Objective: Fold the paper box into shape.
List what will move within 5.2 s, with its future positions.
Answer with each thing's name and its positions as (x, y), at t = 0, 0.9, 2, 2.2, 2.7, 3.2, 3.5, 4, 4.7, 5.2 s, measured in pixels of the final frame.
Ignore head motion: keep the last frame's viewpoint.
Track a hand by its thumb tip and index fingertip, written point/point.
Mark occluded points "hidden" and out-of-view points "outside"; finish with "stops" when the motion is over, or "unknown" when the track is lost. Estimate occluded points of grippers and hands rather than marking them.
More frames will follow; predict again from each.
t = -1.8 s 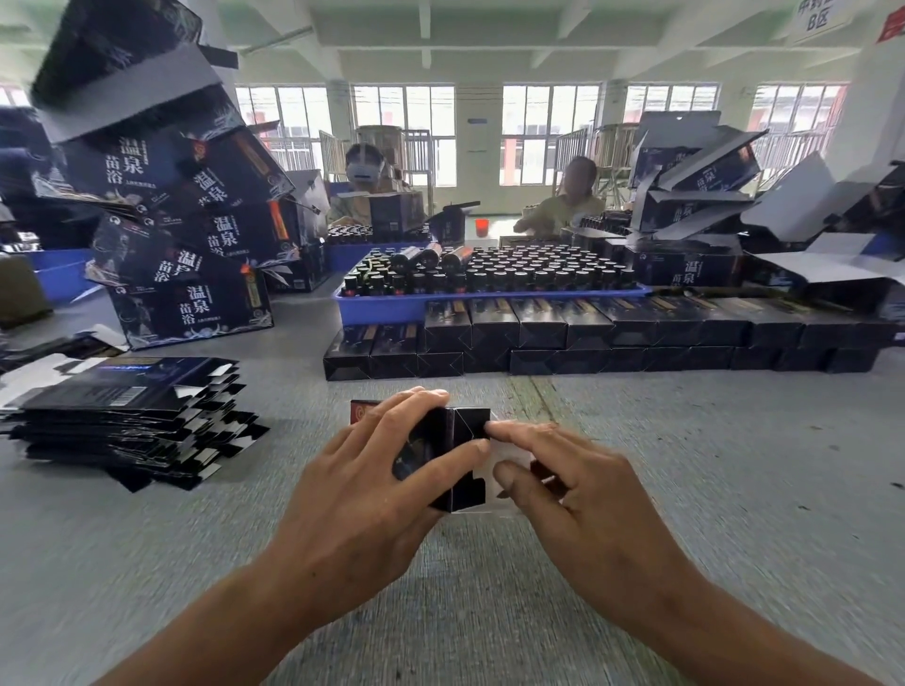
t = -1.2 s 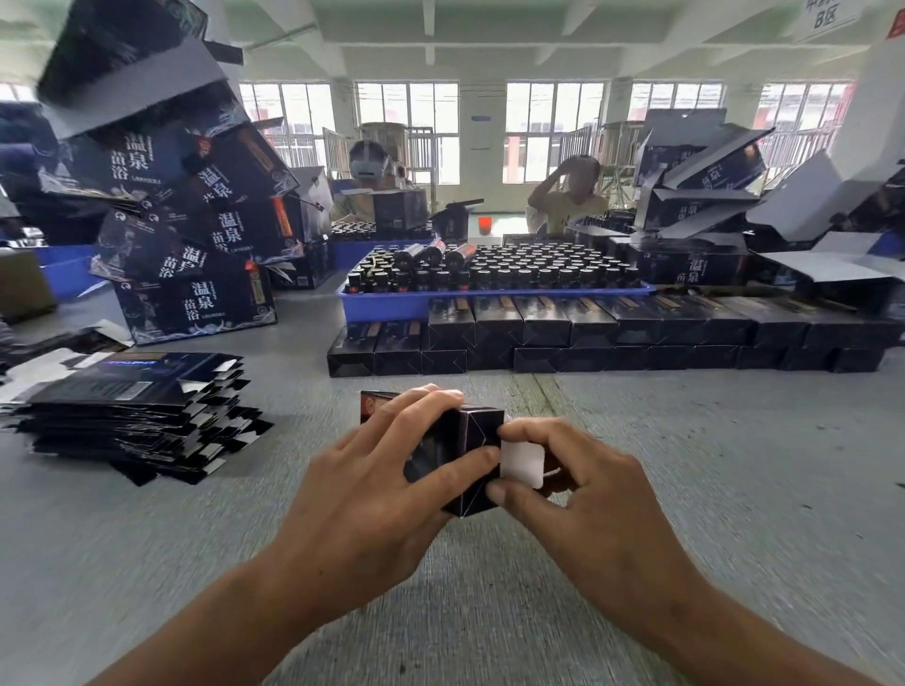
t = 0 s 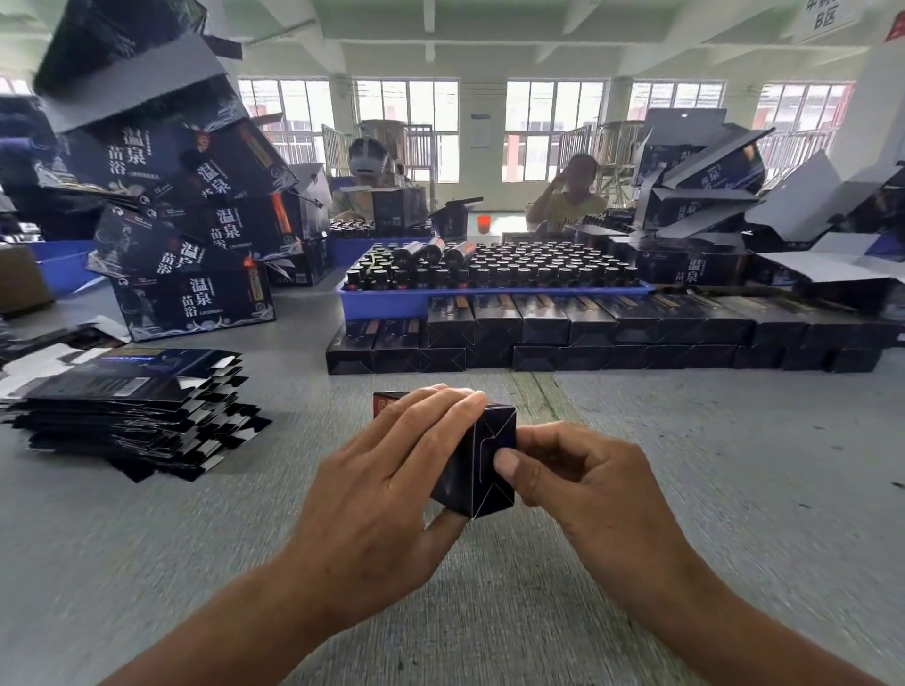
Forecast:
small dark printed paper box: (455, 453) (463, 453) (446, 436) (460, 453) (476, 469) (477, 472) (479, 474) stops
left hand: (475, 496)/(473, 391) (483, 497)/(482, 392) (418, 403)/(393, 343) (437, 426)/(402, 352) (468, 449)/(448, 382) (449, 422)/(456, 384) (447, 420)/(459, 386) (438, 410)/(461, 393) (435, 413)/(454, 378) (435, 421)/(449, 396)
right hand: (506, 464)/(497, 441) (499, 456)/(505, 452) (475, 536)/(481, 477) (490, 469)/(502, 418) (524, 442)/(530, 379) (533, 423)/(508, 371) (537, 419)/(503, 385) (539, 406)/(528, 369) (549, 417)/(523, 387) (528, 422)/(517, 398)

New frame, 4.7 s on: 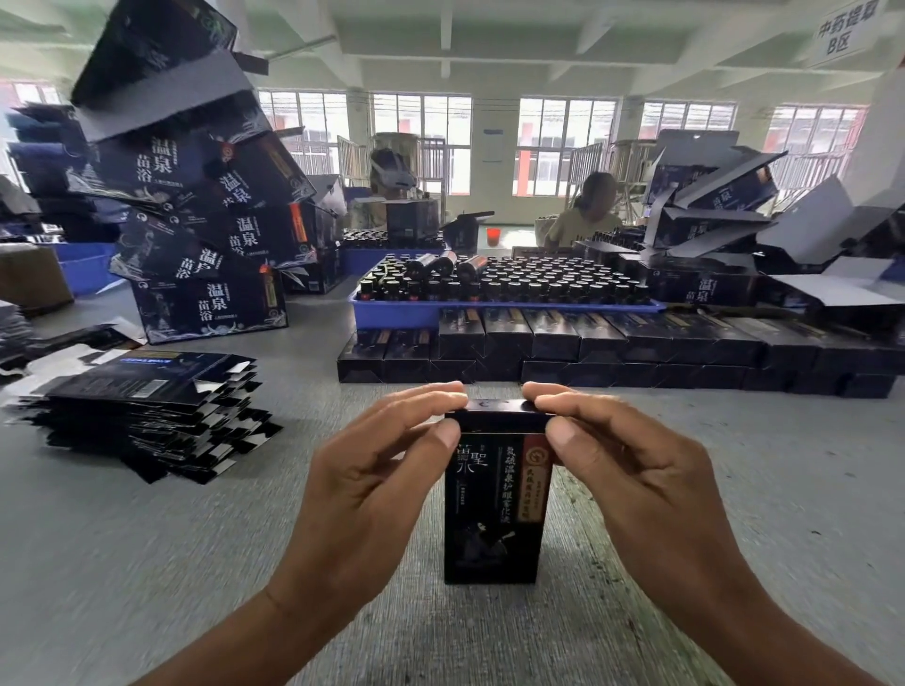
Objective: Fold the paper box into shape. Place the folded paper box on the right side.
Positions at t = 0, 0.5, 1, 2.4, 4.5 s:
small dark printed paper box: (495, 495) (494, 494) (495, 489) (444, 448) (414, 335)
left hand: (450, 427)/(470, 393) (449, 435)/(464, 410) (468, 464)/(467, 408) (424, 437)/(399, 419) (207, 394)/(204, 372)
right hand: (563, 435)/(538, 404) (541, 439)/(531, 415) (543, 436)/(530, 407) (499, 547)/(466, 458) (453, 466)/(455, 443)

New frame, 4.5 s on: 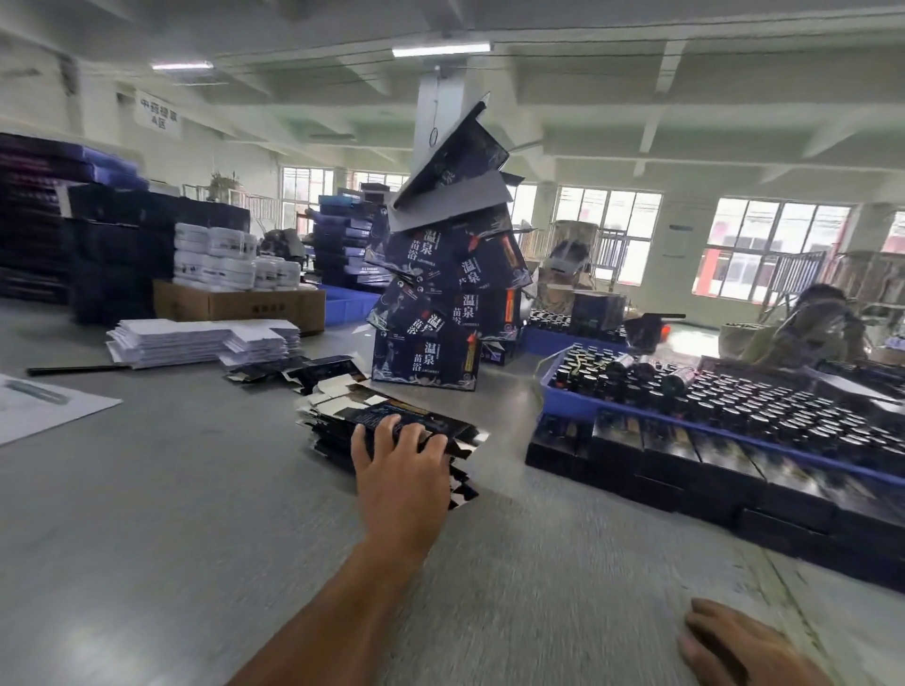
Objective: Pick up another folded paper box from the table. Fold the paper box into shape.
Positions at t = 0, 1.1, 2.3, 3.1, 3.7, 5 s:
small dark printed paper box: (396, 420) (657, 627) (715, 623) (732, 617) (726, 616) (738, 617)
left hand: (444, 451)/(442, 429) outside/(670, 538) outside/(735, 587) (679, 665)/(717, 583) (692, 651)/(729, 579) (693, 675)/(722, 539)
right hand: (657, 609)/(656, 581) (732, 649)/(707, 621) (758, 636)/(770, 578) (770, 628)/(817, 549) (766, 634)/(736, 580) (753, 633)/(768, 603)

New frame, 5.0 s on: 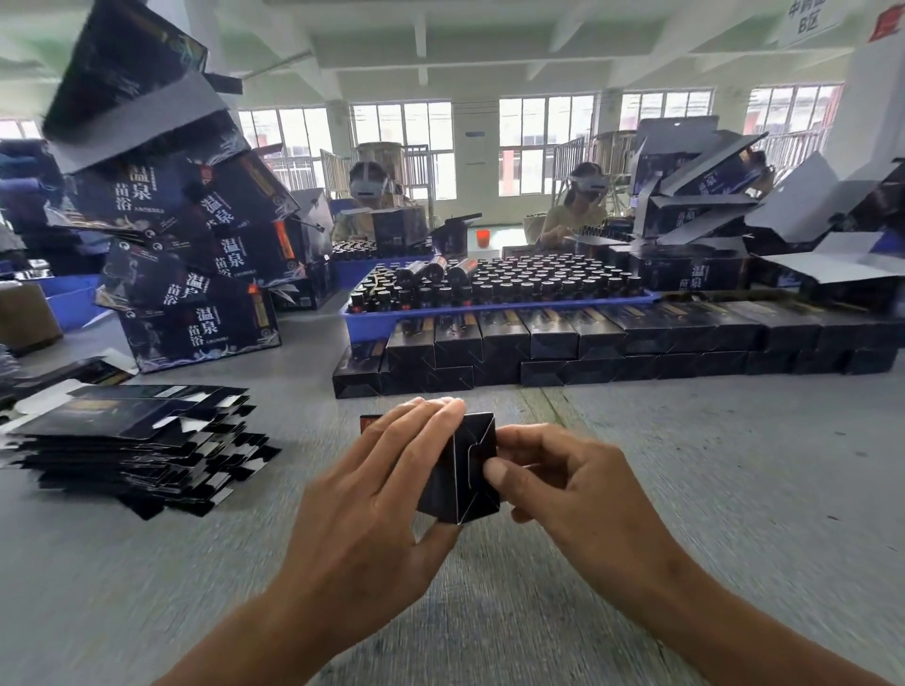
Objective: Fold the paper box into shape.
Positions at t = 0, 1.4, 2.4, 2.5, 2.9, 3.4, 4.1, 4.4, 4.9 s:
small dark printed paper box: (443, 464) (452, 467) (452, 467) (459, 474) (460, 483) (460, 484) (463, 491) stops
left hand: (459, 521)/(450, 398) (474, 515)/(456, 402) (433, 450)/(420, 399) (441, 465)/(425, 406) (445, 466)/(407, 387) (444, 464)/(431, 399) (432, 439)/(443, 412) (431, 442)/(445, 416) (427, 428)/(445, 411)
right hand: (486, 466)/(489, 436) (492, 468)/(486, 456) (483, 488)/(495, 426) (497, 474)/(507, 406) (503, 468)/(512, 398) (501, 466)/(511, 376) (523, 429)/(488, 391) (520, 434)/(507, 419) (530, 422)/(507, 394)

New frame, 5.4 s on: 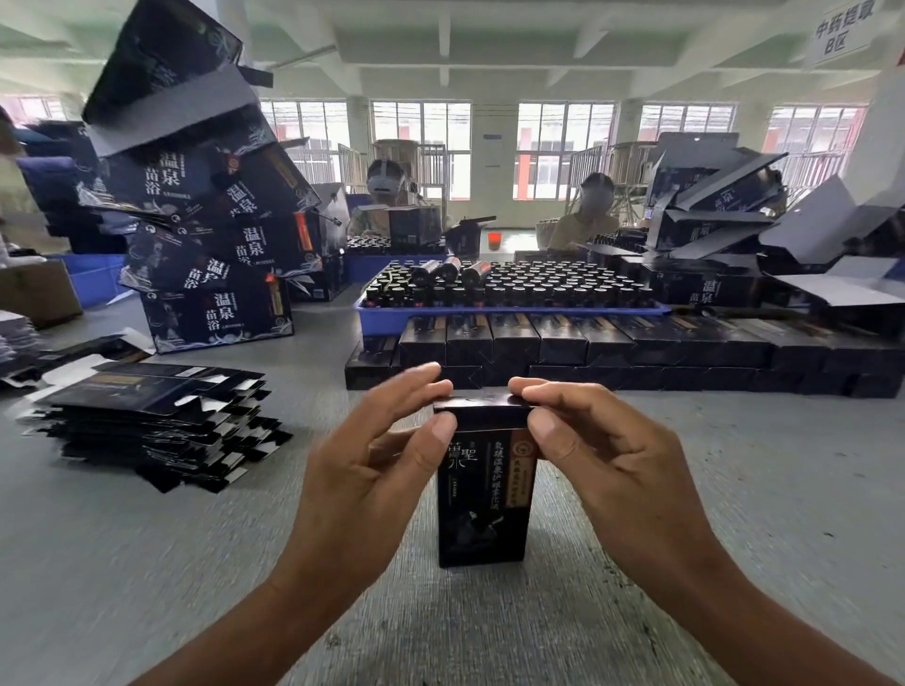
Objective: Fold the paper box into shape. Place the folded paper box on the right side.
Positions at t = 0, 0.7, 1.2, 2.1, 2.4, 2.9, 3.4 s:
small dark printed paper box: (485, 484) (484, 482) (498, 466) (376, 365) (370, 339) (375, 339) (381, 340)
left hand: (446, 420)/(442, 373) (443, 434)/(448, 400) (472, 494)/(452, 398) (317, 407)/(317, 402) (362, 417)/(362, 415) (371, 427)/(371, 430) (362, 447)/(372, 455)
right hand: (543, 422)/(520, 396) (525, 442)/(512, 405) (532, 446)/(532, 389) (389, 419)/(381, 357) (368, 363)/(367, 319) (360, 352)/(368, 312) (236, 354)/(267, 382)

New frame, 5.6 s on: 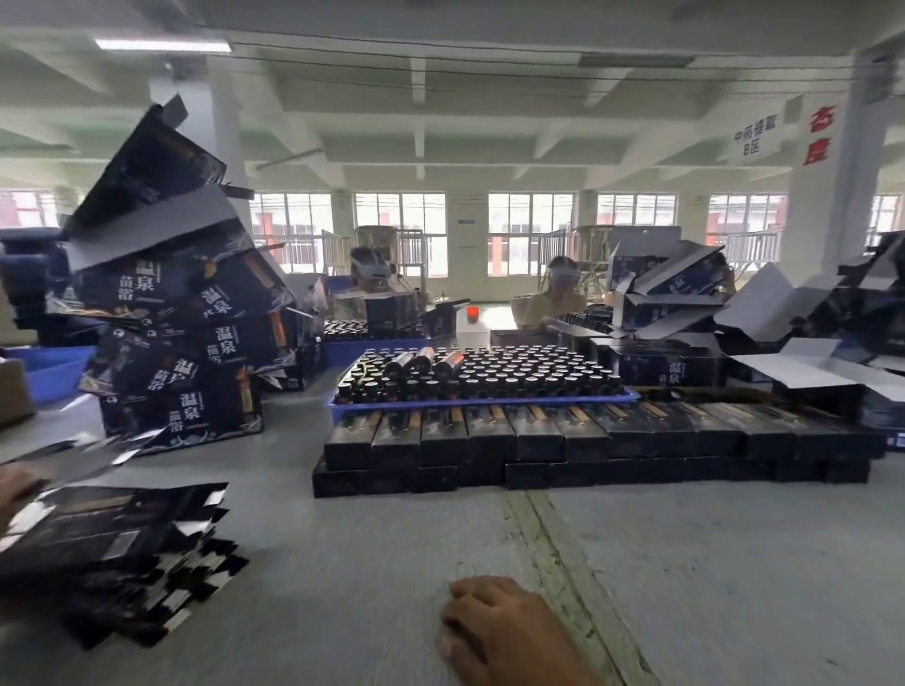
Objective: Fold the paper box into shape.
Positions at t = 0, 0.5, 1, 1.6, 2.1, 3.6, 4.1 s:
small dark printed paper box: hidden (418, 603) (467, 651) (435, 639) (446, 643) (444, 615) (442, 614)
right hand: (434, 626)/(425, 595) (492, 535)/(469, 577) (538, 546)/(506, 567) (511, 621)/(531, 611) (501, 637)/(482, 568) (488, 653)/(480, 557) (491, 656)/(489, 580)

